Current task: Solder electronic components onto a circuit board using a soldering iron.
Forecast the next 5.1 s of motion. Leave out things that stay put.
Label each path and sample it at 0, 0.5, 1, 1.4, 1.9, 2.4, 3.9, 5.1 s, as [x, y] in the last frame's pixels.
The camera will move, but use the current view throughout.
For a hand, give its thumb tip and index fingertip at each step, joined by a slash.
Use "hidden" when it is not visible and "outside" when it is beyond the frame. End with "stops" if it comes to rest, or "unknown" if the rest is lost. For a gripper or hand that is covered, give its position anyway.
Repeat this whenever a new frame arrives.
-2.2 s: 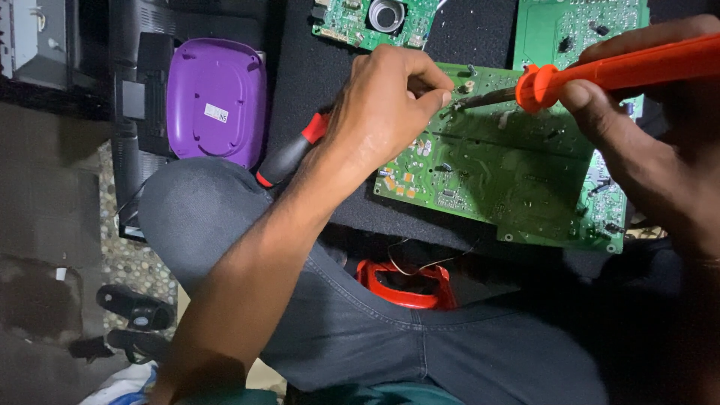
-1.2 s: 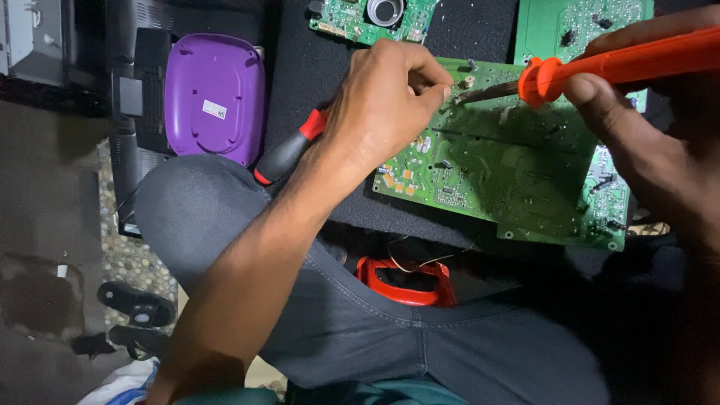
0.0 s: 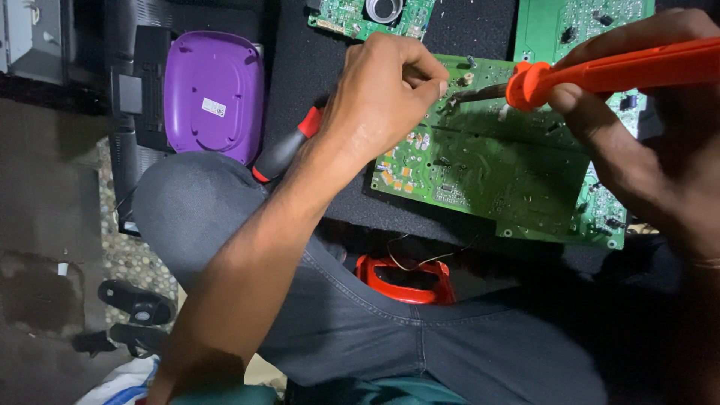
orange soldering iron: [560, 81] [557, 86] [562, 84] [575, 85] [577, 81] [587, 82] hidden hidden
left hand: [439, 83]/[445, 85] [442, 83]/[448, 85] [440, 86]/[445, 87] [442, 86]/[445, 89] [441, 87]/[444, 90] [440, 86]/[442, 94] [445, 59]/[439, 76] [485, 19]/[482, 20]
right hand: [551, 84]/[574, 56] [548, 95]/[573, 62] [569, 103]/[568, 59] [586, 104]/[575, 76] [588, 96]/[583, 57] [600, 98]/[604, 52] outside outside

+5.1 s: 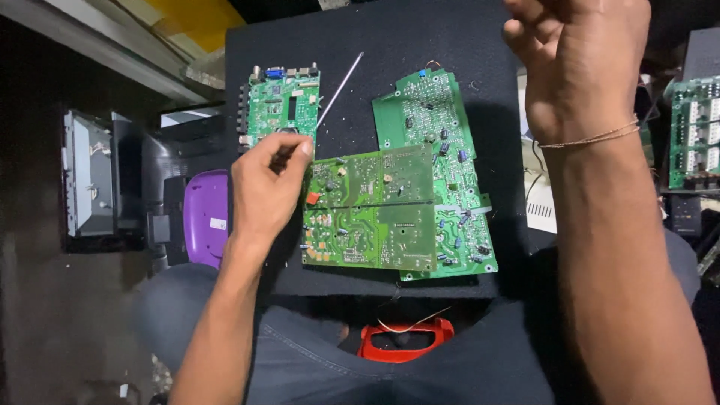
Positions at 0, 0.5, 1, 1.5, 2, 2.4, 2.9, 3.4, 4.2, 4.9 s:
small blue electronic component: [422, 73] [422, 73] [422, 73] [422, 73] [422, 73] [422, 73] [418, 76] [415, 90] [416, 76] [418, 94]
left hand: [305, 148]/[311, 146] [378, 108]/[383, 104] [418, 131]/[409, 114] [422, 122]/[413, 115] [409, 103]/[421, 63] [414, 103]/[425, 68] [418, 102]/[417, 74] [413, 102]/[409, 91] [418, 74]/[413, 77] [412, 97]/[415, 86]

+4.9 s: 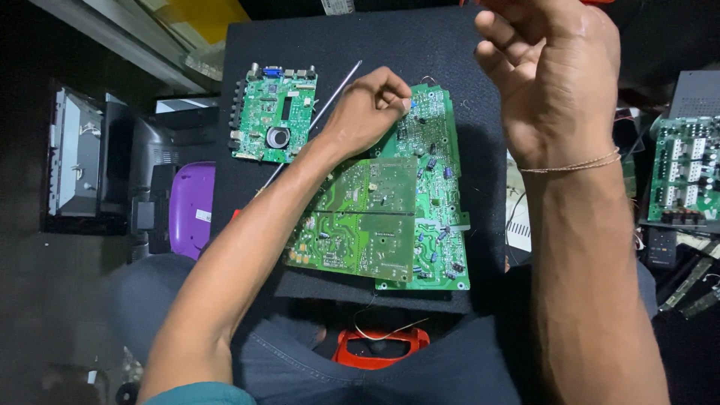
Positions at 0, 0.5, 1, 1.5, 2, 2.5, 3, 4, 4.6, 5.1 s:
orange soldering iron: [495, 1] [471, 4] [449, 6] [378, 90] [356, 126] [349, 146] [315, 123] [294, 122] stops
small blue electronic component: [409, 106] [413, 103] [344, 136] [320, 180] [313, 207] [318, 206] [313, 179] [298, 164] stops
left hand: [403, 109]/[406, 99] [406, 103]/[409, 102] [339, 143]/[337, 129] [312, 193]/[331, 166] [304, 217]/[327, 194] [318, 221]/[323, 194] [308, 192]/[314, 172] [299, 176]/[315, 165] [308, 180]/[315, 163] [300, 174]/[314, 162]
right hand: outside outside [461, 4]/outside [394, 100]/[407, 72] [373, 138]/[385, 108] [357, 170]/[376, 128] [320, 163]/[345, 111] [298, 174]/[310, 114] [300, 169]/[321, 119] [294, 166]/[309, 123]

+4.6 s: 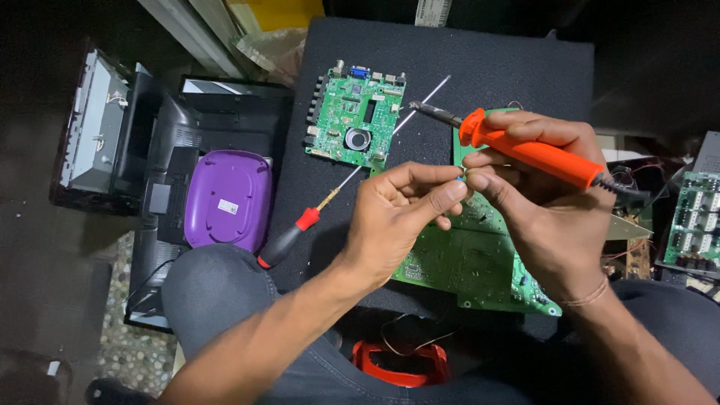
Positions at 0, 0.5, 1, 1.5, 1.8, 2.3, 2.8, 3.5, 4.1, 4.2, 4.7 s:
orange soldering iron: [493, 137] [489, 137] [498, 124] [717, 73] outside [558, 121] [504, 138] [500, 144] [499, 147] [499, 147] [513, 142]
small blue electronic component: [461, 178] [455, 176] [451, 172] [422, 145] [440, 157] [473, 191] stops
left hand: [462, 194]/[460, 176] [449, 185]/[452, 175] [445, 180]/[453, 170] [415, 157]/[420, 143] [436, 171]/[435, 158] [464, 202]/[467, 182] [463, 204]/[466, 188] [463, 202]/[466, 186] [467, 209]/[469, 194] [469, 209]/[471, 196] [462, 203]/[471, 197]
right hand: [474, 182]/[520, 136] [464, 178]/[508, 138] [497, 153]/[524, 124] outside outside [534, 192]/[589, 130] [485, 193]/[539, 153] [483, 190]/[534, 162] [486, 192]/[530, 158] [486, 193]/[531, 158] [499, 192]/[548, 154]

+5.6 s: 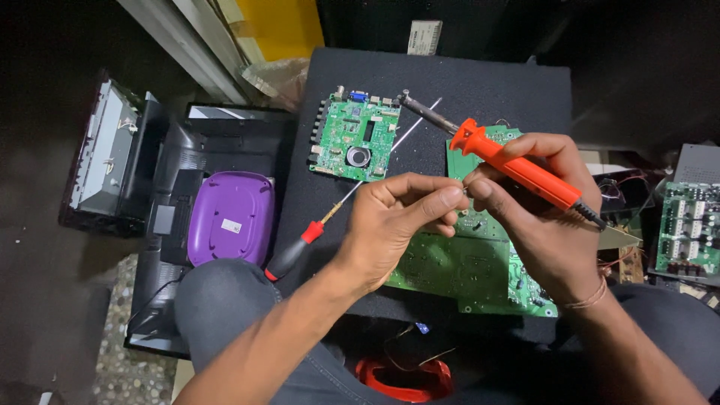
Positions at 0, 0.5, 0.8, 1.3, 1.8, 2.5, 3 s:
right hand: [475, 185]/[507, 155] [483, 188]/[503, 154] [486, 188]/[498, 156] [486, 188]/[513, 156] [478, 196]/[507, 160] [473, 197]/[512, 171] [475, 202]/[518, 167]

